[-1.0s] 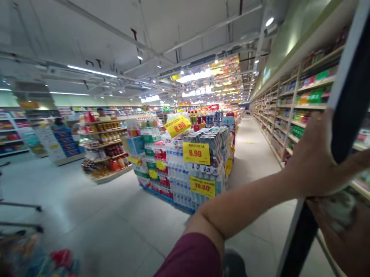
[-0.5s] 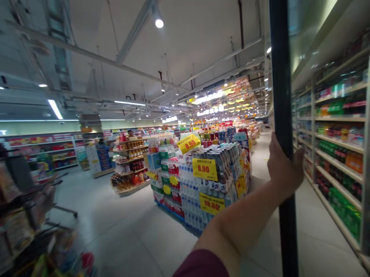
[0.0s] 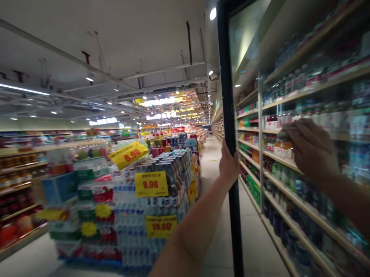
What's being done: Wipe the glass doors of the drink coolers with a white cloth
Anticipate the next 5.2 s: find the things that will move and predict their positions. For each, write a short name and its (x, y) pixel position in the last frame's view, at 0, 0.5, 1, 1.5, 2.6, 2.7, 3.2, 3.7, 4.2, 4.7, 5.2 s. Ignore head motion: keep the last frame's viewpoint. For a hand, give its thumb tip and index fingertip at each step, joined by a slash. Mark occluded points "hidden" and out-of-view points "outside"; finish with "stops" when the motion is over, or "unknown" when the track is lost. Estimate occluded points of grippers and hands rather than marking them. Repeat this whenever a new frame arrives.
white cloth: (287, 134) (282, 136) (277, 139) (268, 149) (267, 141) (267, 148) (269, 145) (274, 131) (286, 109) (316, 120) (323, 100)
black-framed glass cooler door: (301, 146) (310, 130) (297, 131) (294, 137) (306, 136) (297, 137) (275, 144) (282, 143) (290, 140) (288, 138) (285, 137)
left hand: (237, 152)/(223, 138) (237, 148)/(225, 135) (241, 144)/(231, 137) (243, 143)/(236, 136) (252, 127)/(252, 115) (254, 121)/(255, 108) (256, 121)/(258, 108) (258, 122)/(260, 109) (265, 114)/(262, 100) (266, 115)/(260, 100) (272, 119)/(261, 99)
right hand: (290, 138)/(282, 128) (288, 150)/(275, 137) (280, 153)/(270, 143) (274, 162)/(261, 151) (270, 155)/(259, 145) (269, 160)/(258, 151) (269, 157)/(261, 145) (283, 140)/(269, 131) (290, 121)/(277, 111) (310, 137)/(297, 124) (324, 115)/(312, 103)

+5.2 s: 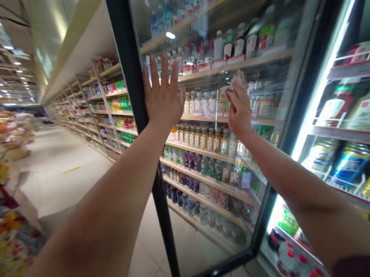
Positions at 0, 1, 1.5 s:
white cloth: (236, 85) (201, 152) (203, 160)
black-framed glass cooler door: (214, 127) (220, 130) (220, 135)
left hand: (198, 100)/(179, 58) (183, 103)/(183, 75) (181, 109)/(185, 85)
right hand: (233, 102)/(227, 87) (205, 163)/(193, 156) (207, 175)/(194, 168)

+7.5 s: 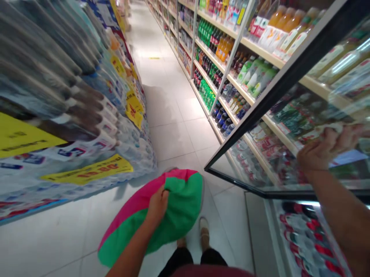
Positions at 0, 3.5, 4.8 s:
white cloth: (334, 131) (339, 129) outside
black-framed glass cooler door: (309, 123) outside outside
right hand: (314, 144)/(327, 130) (337, 146)/(325, 131) outside

